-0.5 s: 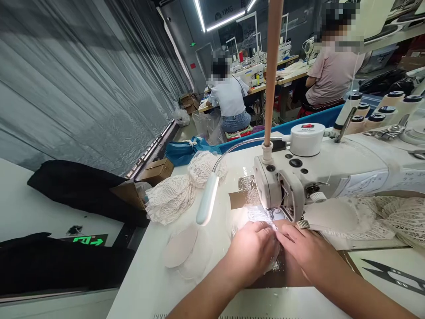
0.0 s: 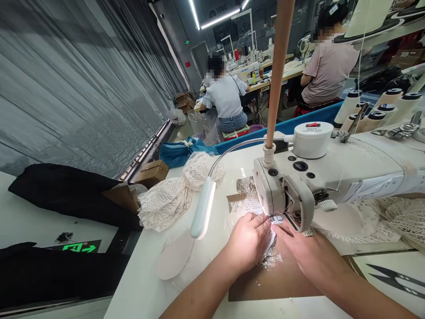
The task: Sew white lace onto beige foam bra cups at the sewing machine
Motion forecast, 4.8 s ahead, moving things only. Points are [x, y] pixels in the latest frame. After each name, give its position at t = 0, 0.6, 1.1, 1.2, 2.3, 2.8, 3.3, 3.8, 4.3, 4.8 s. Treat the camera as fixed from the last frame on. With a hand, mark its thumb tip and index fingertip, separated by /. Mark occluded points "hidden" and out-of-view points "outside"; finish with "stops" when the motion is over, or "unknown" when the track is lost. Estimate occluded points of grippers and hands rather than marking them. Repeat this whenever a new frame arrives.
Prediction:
beige foam bra cup with white lace: [266, 234] [265, 232] [284, 285] [287, 300] [276, 274] [265, 260] [266, 254] [264, 253] [265, 251] [261, 247]
left hand: [272, 232]/[276, 228] [264, 231]/[270, 217] [263, 295]/[293, 303] [264, 289]/[290, 286] [274, 252]/[273, 227] [262, 242]/[270, 223] [266, 250]/[266, 258] [269, 255]/[267, 261] [265, 264]/[276, 254] [269, 267]/[282, 257]
right hand: [303, 239]/[274, 224] [305, 246]/[274, 231] [301, 247]/[288, 251] [302, 248]/[289, 253] [299, 240]/[279, 231] [299, 239]/[276, 228] [300, 246]/[284, 244] [296, 252]/[280, 248] [308, 264]/[288, 264] [309, 266]/[291, 266]

